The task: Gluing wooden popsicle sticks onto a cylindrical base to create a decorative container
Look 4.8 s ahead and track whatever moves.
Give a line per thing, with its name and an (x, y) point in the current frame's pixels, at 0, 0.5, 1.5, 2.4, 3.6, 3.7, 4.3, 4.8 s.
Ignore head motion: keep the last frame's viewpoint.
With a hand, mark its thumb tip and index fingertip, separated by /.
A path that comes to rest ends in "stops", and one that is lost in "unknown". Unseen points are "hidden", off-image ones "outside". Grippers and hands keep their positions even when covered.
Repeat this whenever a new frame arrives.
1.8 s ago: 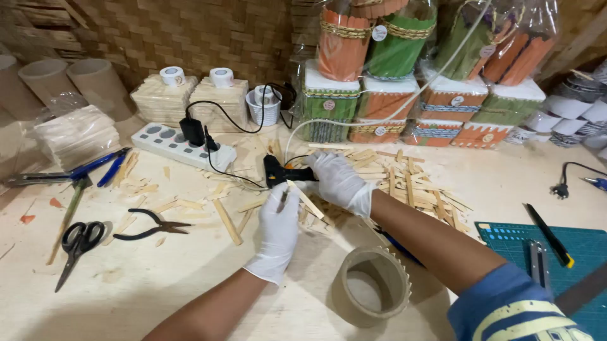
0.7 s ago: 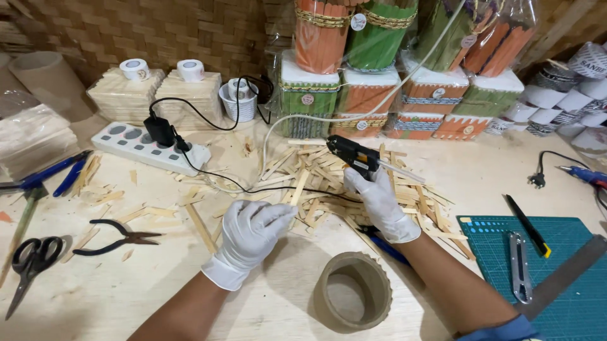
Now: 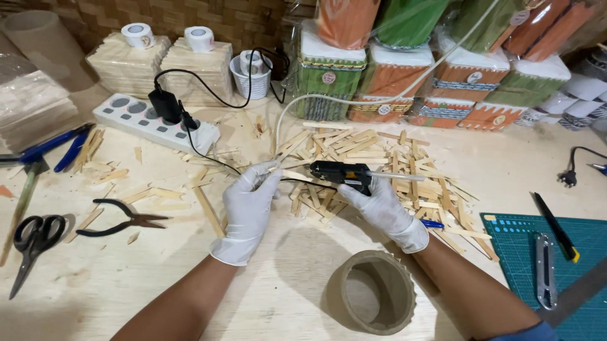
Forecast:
black hot glue gun: (341, 173) (336, 180) (336, 180) (329, 188) (287, 164) stops
pointed wooden popsicle stick: (292, 174) (290, 176) (292, 178) (290, 178) (268, 156) (284, 164) (409, 254) (431, 294)
left hand: (280, 173)/(275, 162) (285, 175)/(280, 165) (288, 177)/(283, 169) (284, 179)/(279, 170) (242, 158)/(235, 150) (259, 162)/(251, 153) (400, 226)/(397, 208) (432, 269)/(439, 251)
right hand: (331, 184)/(332, 166) (323, 189)/(323, 181) (322, 189)/(324, 186) (325, 198)/(336, 195) (297, 179)/(308, 154) (311, 169)/(315, 160) (439, 270)/(425, 264) (440, 312)/(437, 313)

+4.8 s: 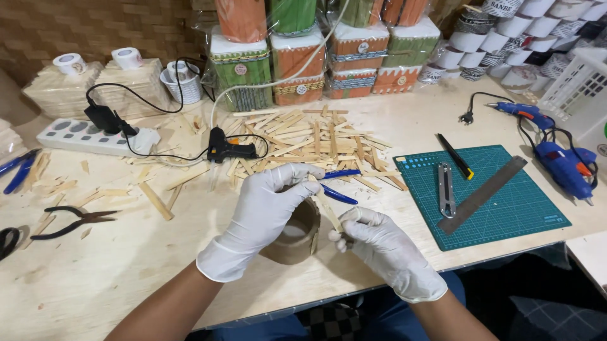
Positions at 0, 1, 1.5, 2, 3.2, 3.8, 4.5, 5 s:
pointed wooden popsicle stick: (327, 208) (335, 219) (375, 203) (292, 154) (288, 190) stops
cardboard cylinder partly covered with sticks: (292, 233) (292, 233) (292, 225) (291, 173) (289, 176) stops
left hand: (317, 185)/(322, 171) (319, 201)/(322, 161) (304, 261)/(293, 238) (305, 187)/(297, 175) (292, 200)/(290, 182) (290, 198)/(290, 182) (283, 192)/(286, 175) (282, 191)/(286, 175)
right hand: (343, 225)/(340, 226) (340, 244)/(335, 237) (379, 230)/(376, 226) (312, 168)/(317, 156) (314, 198)/(307, 186) (308, 196)/(303, 184) (307, 191)/(301, 182) (313, 183)/(300, 181)

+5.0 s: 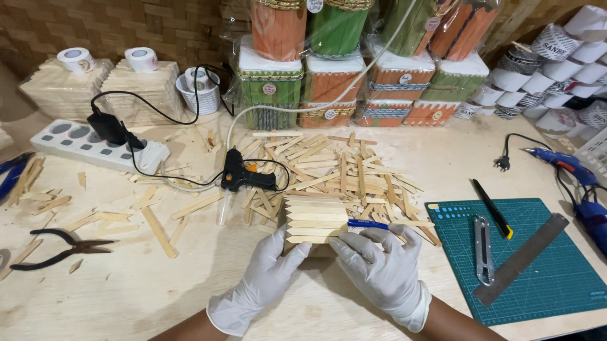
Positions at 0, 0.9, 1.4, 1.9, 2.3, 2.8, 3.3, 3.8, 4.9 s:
pointed wooden popsicle stick: (311, 239) (309, 238) (308, 231) (316, 246) (317, 251) (318, 252) (323, 247) stops
left hand: (307, 242)/(311, 220) (305, 237)/(312, 220) (298, 235)/(298, 213) (308, 247)/(309, 228) (309, 251)/(307, 233) (306, 253)/(308, 229) (315, 261)/(314, 228) (314, 251)/(322, 220) (316, 250)/(322, 225)
right hand: (344, 238)/(331, 237) (338, 235)/(330, 237) (338, 243)/(345, 219) (337, 250)/(334, 241) (337, 251)/(335, 247) (343, 254)/(337, 249) (349, 246)/(343, 245) (343, 244)/(360, 254) (337, 249)/(335, 228)

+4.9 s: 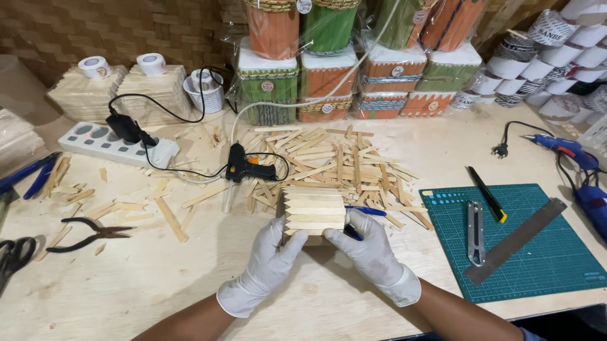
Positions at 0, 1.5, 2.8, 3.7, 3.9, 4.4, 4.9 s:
cardboard cylinder partly covered with sticks: (312, 213) (313, 208) (313, 208) (314, 211) (313, 212) (314, 213) (300, 223)
left hand: (305, 230)/(312, 209) (315, 237)/(313, 224) (309, 230)/(307, 213) (303, 225)/(309, 204) (302, 226)/(308, 207) (310, 232)/(306, 204) (304, 254)/(298, 235)
right hand: (327, 232)/(326, 213) (327, 232)/(328, 208) (328, 231)/(325, 208) (331, 225)/(341, 231) (331, 227)/(340, 233) (340, 217)/(347, 231) (375, 182)/(359, 196)

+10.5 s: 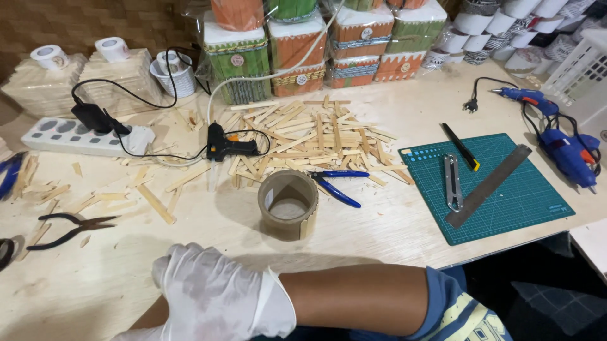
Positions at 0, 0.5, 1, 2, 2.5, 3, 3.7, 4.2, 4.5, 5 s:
plain wooden popsicle stick: hidden hidden hidden (294, 98) (291, 139) (287, 147) (287, 148) (286, 149) (299, 142) (317, 186)
blue-handled flush cutters: (337, 183) (337, 183) (337, 183) (337, 183) (337, 183) (337, 183) (333, 177) (343, 170) (349, 172) (352, 177)
right hand: (225, 296)/(213, 283) (177, 301)/(210, 289) (295, 109)/(299, 108) (298, 111)/(302, 110) (308, 144)/(310, 140) (327, 157)/(339, 146) (351, 203)/(347, 166) (360, 195)/(356, 157) (345, 175)/(346, 136) (353, 188)/(334, 189)

